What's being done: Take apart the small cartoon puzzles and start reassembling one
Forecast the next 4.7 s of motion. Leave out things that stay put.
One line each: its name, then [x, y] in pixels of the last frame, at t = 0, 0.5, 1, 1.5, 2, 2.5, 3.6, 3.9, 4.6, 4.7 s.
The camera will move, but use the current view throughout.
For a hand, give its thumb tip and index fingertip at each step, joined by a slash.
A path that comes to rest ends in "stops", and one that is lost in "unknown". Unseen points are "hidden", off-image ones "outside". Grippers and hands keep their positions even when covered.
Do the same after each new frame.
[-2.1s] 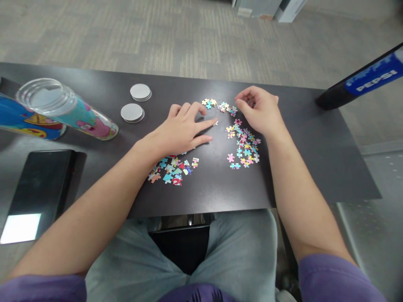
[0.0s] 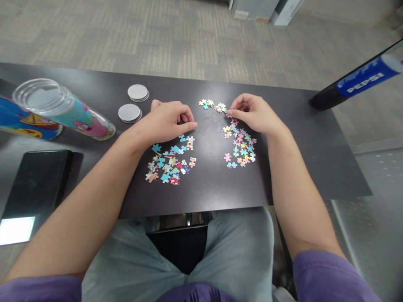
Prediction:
left hand: [196, 125]/[189, 127] [194, 124]/[188, 127] [193, 124]/[188, 126] [194, 124]/[189, 126] [194, 124]/[188, 126] [195, 120]/[192, 122] [196, 127]/[192, 127] [195, 126]/[193, 127] [205, 134]/[212, 125] [205, 134]/[212, 128]

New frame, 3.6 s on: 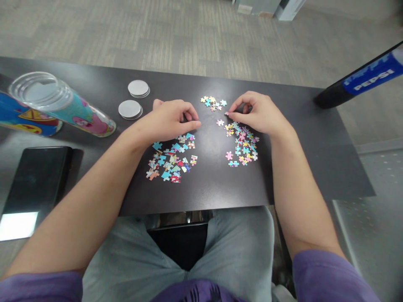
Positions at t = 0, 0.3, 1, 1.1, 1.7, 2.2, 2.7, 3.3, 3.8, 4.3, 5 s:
left hand: [198, 124]/[194, 125] [197, 123]/[194, 124] [206, 132]/[214, 122] [207, 132]/[213, 126] [203, 131]/[197, 131] [194, 119]/[194, 119] [203, 124]/[204, 107] [195, 121]/[194, 108] [202, 122]/[204, 110] [202, 124]/[203, 111] [203, 130]/[209, 121]
right hand: [225, 116]/[231, 114] [220, 114]/[220, 107] [224, 110]/[219, 104] [224, 110]/[219, 105] [226, 112]/[221, 105] [214, 122]/[209, 118] [209, 119]/[203, 109] [215, 113]/[213, 97] [218, 115]/[216, 102] [210, 118]/[206, 108] [215, 120]/[204, 93]

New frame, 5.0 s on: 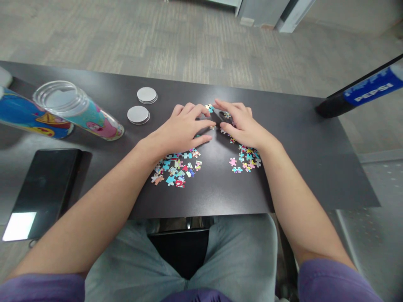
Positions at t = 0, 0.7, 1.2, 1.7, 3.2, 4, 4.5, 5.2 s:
pile of pink and pastel puzzle pieces: [247, 159] [247, 159] [247, 159] [247, 159] [242, 162] [253, 143] [272, 137] [274, 143]
pile of blue and multicolored puzzle pieces: [176, 168] [176, 168] [176, 168] [176, 168] [176, 168] [176, 168] [176, 168] [183, 156]
left hand: [208, 135]/[213, 127] [204, 126]/[207, 117] [210, 132]/[215, 116] [210, 133]/[216, 123] [207, 112]/[208, 111] [209, 105]/[206, 113] [204, 96]/[201, 111] [195, 166]/[183, 131]
right hand: [219, 127]/[209, 101] [209, 130]/[202, 116] [215, 130]/[211, 124] [217, 127]/[214, 123] [221, 142]/[216, 138] [230, 136]/[225, 122] [248, 131]/[246, 115] [224, 161]/[226, 136]

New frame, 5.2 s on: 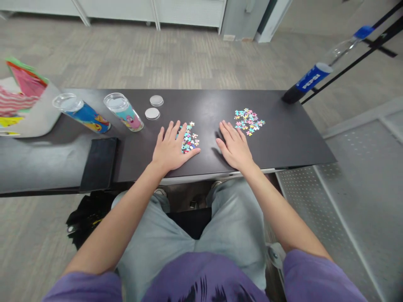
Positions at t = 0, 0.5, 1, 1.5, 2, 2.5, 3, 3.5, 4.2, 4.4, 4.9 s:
pile of pink and pastel puzzle pieces: [249, 122] [254, 118] [259, 117] stops
pile of blue and multicolored puzzle pieces: [186, 138] [193, 135] [197, 130] [196, 133] [198, 134] [187, 117] [187, 119] [186, 119] [190, 121] [189, 119] [190, 117]
left hand: [196, 148]/[185, 124] [203, 141]/[199, 123] [208, 133]/[201, 115] [194, 113]/[197, 106] [214, 138]/[206, 114] [202, 120]/[191, 102] [197, 124]/[190, 104] [195, 132]/[189, 105] [206, 135]/[200, 106] [201, 127]/[198, 104] [190, 114]/[192, 111]
right hand: [216, 139]/[217, 124] [222, 122]/[225, 110] [230, 119]/[235, 106] [203, 115]/[200, 107] [204, 118]/[204, 108] [207, 124]/[208, 111] [205, 135]/[203, 108] [200, 134]/[200, 110] [201, 110]/[200, 101] [199, 114]/[199, 105] [207, 109]/[208, 109]

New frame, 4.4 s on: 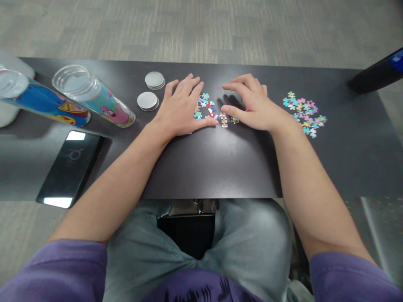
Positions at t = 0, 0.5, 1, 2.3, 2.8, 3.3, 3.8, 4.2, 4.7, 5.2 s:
pile of blue and multicolored puzzle pieces: [199, 109] [200, 108] [192, 104] stops
yellow-green puzzle piece: [236, 120] [236, 120] [234, 122] [211, 152] [206, 155] [190, 155] stops
orange and pink puzzle piece: [224, 123] [224, 123] [224, 123] [224, 123] [224, 123] [245, 120] [272, 116] stops
red and white puzzle piece: hidden hidden hidden hidden hidden [190, 125] [177, 123] [181, 132] [177, 132] [168, 129]
left hand: [215, 123]/[213, 87] [201, 105]/[204, 99] [193, 139]/[196, 126] [205, 153]/[210, 147] [203, 155]/[204, 155] [185, 139]/[190, 122] [179, 140]/[183, 122] [182, 139]/[185, 132] [174, 135]/[176, 135] [166, 131]/[169, 129]
right hand: [215, 107]/[215, 90] [227, 98]/[227, 96] [227, 128]/[235, 124] [227, 124]/[236, 126] [224, 126]/[227, 124] [217, 121]/[216, 118] [194, 129]/[190, 122] [194, 129]/[192, 126] [199, 125]/[194, 123] [191, 135]/[184, 132]

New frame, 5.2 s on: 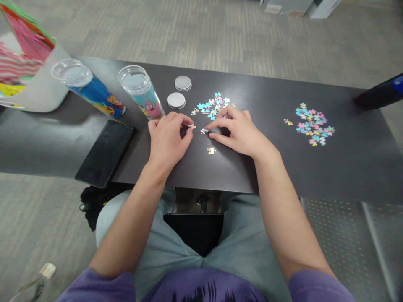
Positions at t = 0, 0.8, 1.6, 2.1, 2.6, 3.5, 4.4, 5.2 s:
turquoise puzzle piece: hidden [212, 116] [212, 116] [211, 128] [210, 128] [210, 126] [199, 117] [200, 117]
left hand: [190, 128]/[192, 127] [199, 132]/[206, 128] [214, 141]/[208, 119] [204, 135]/[203, 121] [207, 143]/[205, 128] [206, 139]/[209, 126] [210, 143]/[208, 122] [210, 149]/[201, 122]
right hand: [211, 134]/[204, 131] [223, 120]/[224, 120] [226, 123]/[222, 112] [215, 133]/[207, 126] [214, 131]/[213, 130] [231, 119]/[227, 118] [244, 122]/[249, 116] [249, 118]/[250, 116]

